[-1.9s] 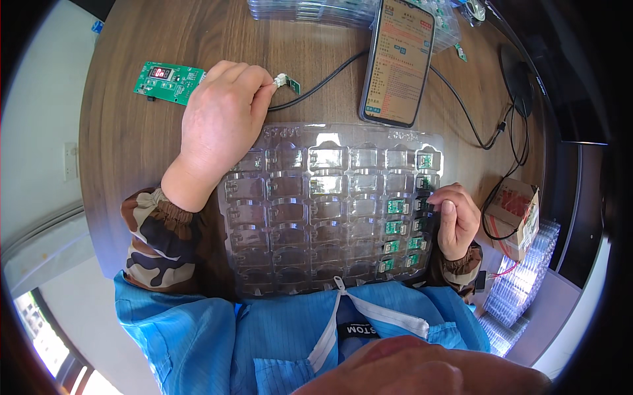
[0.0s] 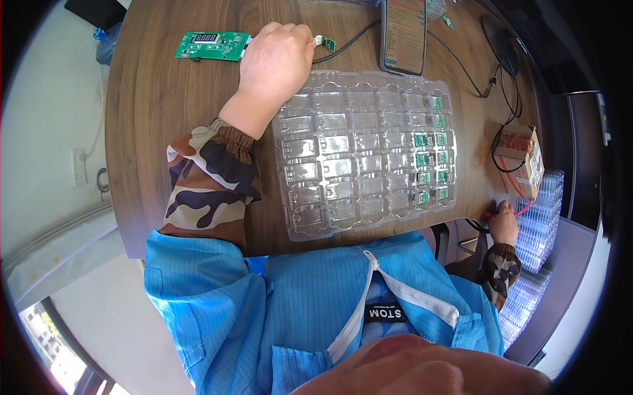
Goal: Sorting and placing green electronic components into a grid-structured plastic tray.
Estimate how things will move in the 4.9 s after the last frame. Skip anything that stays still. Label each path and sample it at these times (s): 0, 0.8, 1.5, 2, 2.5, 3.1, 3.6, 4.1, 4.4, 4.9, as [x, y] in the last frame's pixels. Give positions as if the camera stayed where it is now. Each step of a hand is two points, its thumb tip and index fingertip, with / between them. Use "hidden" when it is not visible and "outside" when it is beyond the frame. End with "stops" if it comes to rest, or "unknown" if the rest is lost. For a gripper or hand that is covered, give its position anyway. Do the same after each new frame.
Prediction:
small green circuit board with white connector: [327, 43] [327, 43] [327, 44] [327, 44] [330, 43] [332, 38] [345, 21] [394, 57] [359, 65] [362, 72]
right hand: [497, 218]/[501, 208] [498, 217]/[501, 208] [498, 216]/[500, 210] [499, 217]/[502, 209] [501, 207]/[510, 196] [337, 42]/[330, 31] [358, 24]/[355, 19] [397, 59]/[396, 50] [370, 63]/[364, 53] [422, 168]/[420, 154]

